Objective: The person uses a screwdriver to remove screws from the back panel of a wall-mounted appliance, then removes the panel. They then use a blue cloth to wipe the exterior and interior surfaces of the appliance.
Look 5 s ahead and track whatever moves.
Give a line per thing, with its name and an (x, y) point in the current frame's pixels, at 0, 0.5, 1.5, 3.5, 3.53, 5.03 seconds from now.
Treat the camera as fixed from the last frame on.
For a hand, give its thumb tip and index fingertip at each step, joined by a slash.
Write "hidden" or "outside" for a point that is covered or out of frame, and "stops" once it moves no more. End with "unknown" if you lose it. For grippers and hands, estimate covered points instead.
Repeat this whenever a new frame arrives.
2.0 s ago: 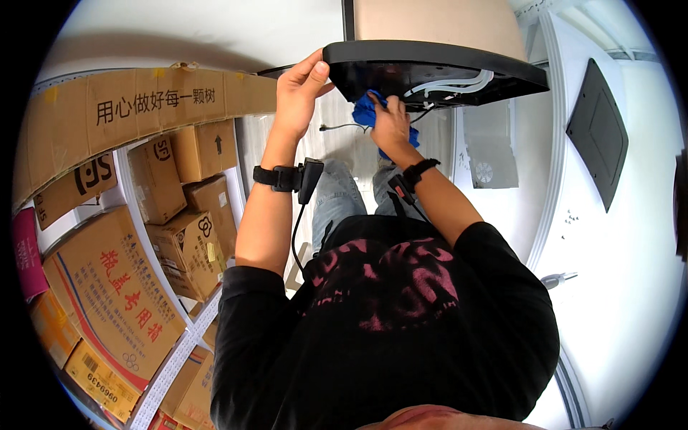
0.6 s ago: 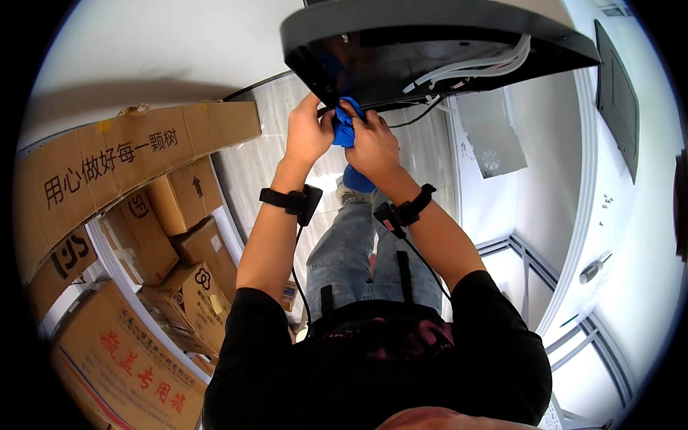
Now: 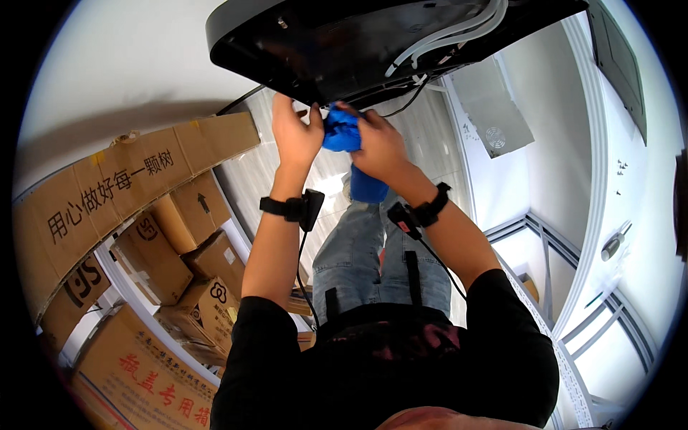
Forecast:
blue cloth: (343, 130) (376, 96) (399, 105) (396, 91) (395, 90) (426, 98)
left hand: (311, 103)/(303, 89) (348, 124)/(348, 91) (338, 124)/(347, 93) (363, 106)/(371, 86) stops
right hand: (360, 145)/(346, 104) (391, 115)/(385, 76) (403, 128)/(406, 88) (412, 105)/(413, 85) (411, 107)/(412, 87) (437, 114)/(435, 89)

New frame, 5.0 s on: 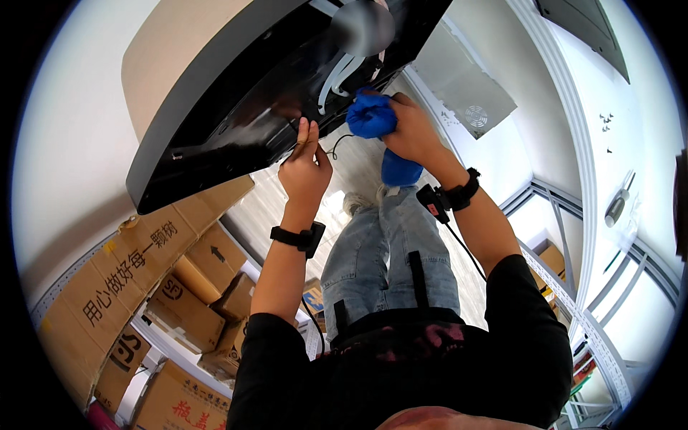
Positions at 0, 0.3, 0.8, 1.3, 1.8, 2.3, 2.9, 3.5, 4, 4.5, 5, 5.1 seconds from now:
blue cloth: (372, 117) (392, 90) (397, 84) (401, 86) (398, 78) (423, 93) outside (239, 59) outside (239, 63) outside outside
left hand: (315, 144)/(315, 123) (326, 149)/(330, 133) (364, 124)/(360, 89) (360, 115)/(361, 89) (360, 115)/(362, 90) (361, 118)/(361, 90) (149, 205)/(132, 180) (181, 178)/(131, 139) (185, 170)/(143, 130) (185, 167)/(133, 126) (181, 163)/(140, 127) (183, 164)/(151, 130)
right hand: (388, 130)/(379, 105) (408, 105)/(400, 80) (417, 95)/(397, 58) (415, 102)/(395, 63) (418, 96)/(405, 52) (438, 110)/(427, 70) unknown

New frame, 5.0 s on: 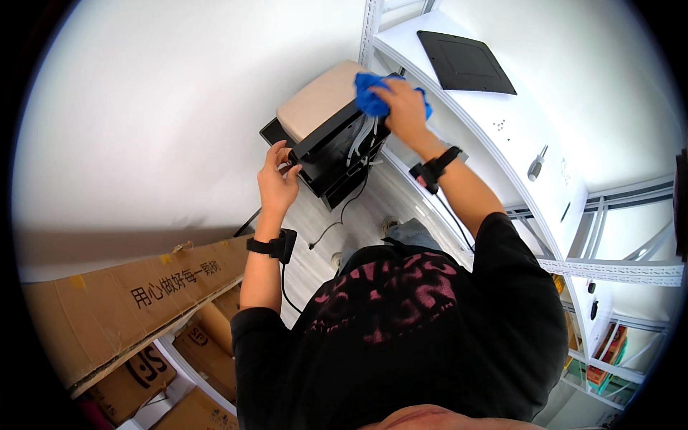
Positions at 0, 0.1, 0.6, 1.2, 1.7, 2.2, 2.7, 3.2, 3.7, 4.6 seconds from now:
blue cloth: (378, 95) (394, 81) (410, 83) (327, 167) (347, 188) (325, 196) (337, 184) (342, 179) (360, 174) (349, 175)
left hand: (297, 166)/(284, 141) (297, 167)/(289, 145) (296, 167)/(292, 148) (301, 170)/(292, 149) (309, 195)/(305, 186) (308, 198)/(296, 182) (310, 189)/(301, 177) (312, 188)/(307, 178) (313, 192)/(301, 191) (328, 183)/(334, 172)
right hand: (389, 106)/(375, 91) (407, 94)/(397, 75) (409, 99)/(411, 79) (344, 180)/(322, 164) (354, 197)/(346, 182) (328, 199)/(322, 194) (343, 187)/(336, 181) (348, 182)/(341, 173) (361, 180)/(358, 168) (353, 180)/(348, 168)

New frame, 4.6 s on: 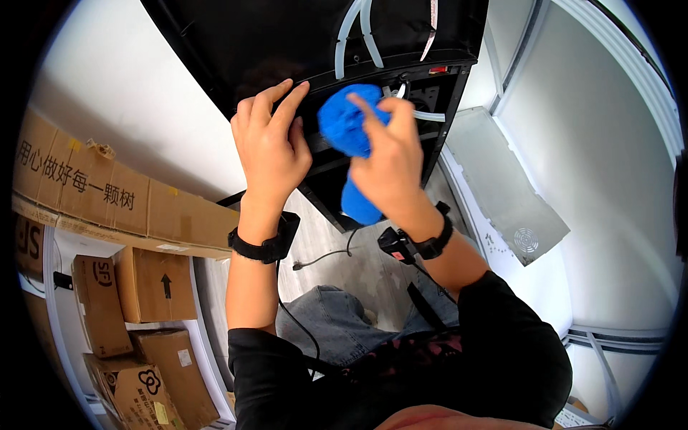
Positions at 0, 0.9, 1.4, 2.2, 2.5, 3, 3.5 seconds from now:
blue cloth: (354, 125) (432, 103) (446, 101) (457, 116) (459, 130) (443, 153) (425, 157)
left hand: (292, 120)/(307, 87) (403, 112)/(377, 69) (394, 112)/(374, 69) (392, 112)/(376, 69) (391, 111)/(380, 69) (393, 111)/(379, 68) (290, 172)/(245, 158)
right hand: (364, 146)/(355, 102) (437, 120)/(431, 81) (452, 122)/(448, 77) (461, 137)/(457, 94) (462, 146)/(461, 106) (449, 170)/(446, 136) (425, 173)/(428, 141)

